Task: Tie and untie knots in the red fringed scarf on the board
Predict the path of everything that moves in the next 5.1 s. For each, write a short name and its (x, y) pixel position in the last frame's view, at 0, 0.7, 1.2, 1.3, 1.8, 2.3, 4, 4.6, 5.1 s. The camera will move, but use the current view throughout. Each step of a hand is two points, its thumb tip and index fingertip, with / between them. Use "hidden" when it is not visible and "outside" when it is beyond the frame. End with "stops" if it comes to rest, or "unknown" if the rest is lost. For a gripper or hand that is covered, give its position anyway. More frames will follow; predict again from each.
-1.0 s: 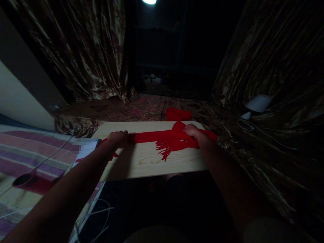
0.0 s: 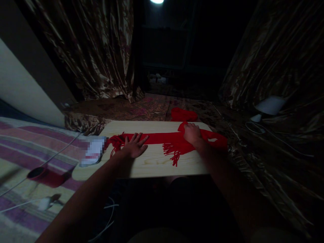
red fringed scarf: (176, 139) (169, 139) (168, 139) (169, 139) (169, 139) (168, 138) (169, 141) (161, 117) (152, 118)
left hand: (147, 145)/(147, 136) (143, 135)/(140, 132) (147, 139)/(143, 141) (147, 138)/(144, 139) (153, 134)/(150, 133) (151, 130)/(152, 132) (143, 136)/(141, 135) (146, 137)/(144, 132) (144, 133)/(145, 133)
right hand: (186, 131)/(185, 129) (175, 138)/(174, 138) (175, 138)/(174, 138) (175, 138)/(174, 138) (175, 138)/(175, 138) (175, 139)/(175, 138) (176, 142)/(176, 140) (161, 113)/(161, 113) (149, 113)/(149, 112)

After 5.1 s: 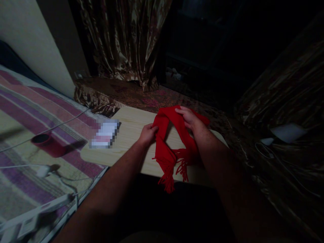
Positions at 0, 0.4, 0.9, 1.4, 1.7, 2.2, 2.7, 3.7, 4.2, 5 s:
red fringed scarf: (173, 115) (172, 122) (175, 140) (185, 146) (183, 145) (185, 145) (186, 146) (189, 143) (189, 142) (187, 138)
left hand: (160, 128)/(160, 128) (160, 131)/(157, 119) (158, 132)/(158, 123) (159, 131)/(159, 126) (159, 132)/(158, 124) (155, 130)/(154, 123) (165, 137)/(164, 128) (165, 136)/(158, 125) (164, 136)/(158, 125) (165, 135)/(157, 122)

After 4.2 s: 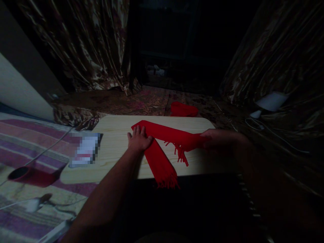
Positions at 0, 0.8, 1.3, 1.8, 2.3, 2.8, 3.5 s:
red fringed scarf: (175, 136) (174, 132) (172, 135) (162, 104) (162, 122) (166, 122) (164, 121)
left hand: (151, 135)/(143, 127) (151, 135)/(140, 124) (149, 134)/(140, 125) (149, 135)/(135, 124) (149, 135)/(140, 127) (144, 129)/(140, 127) (137, 128)/(135, 129)
right hand: (202, 147)/(199, 147) (195, 131)/(199, 120) (182, 137)/(183, 136) (171, 108)/(169, 107) (170, 125)/(174, 124) (181, 120)/(182, 119) (184, 117)/(185, 117)

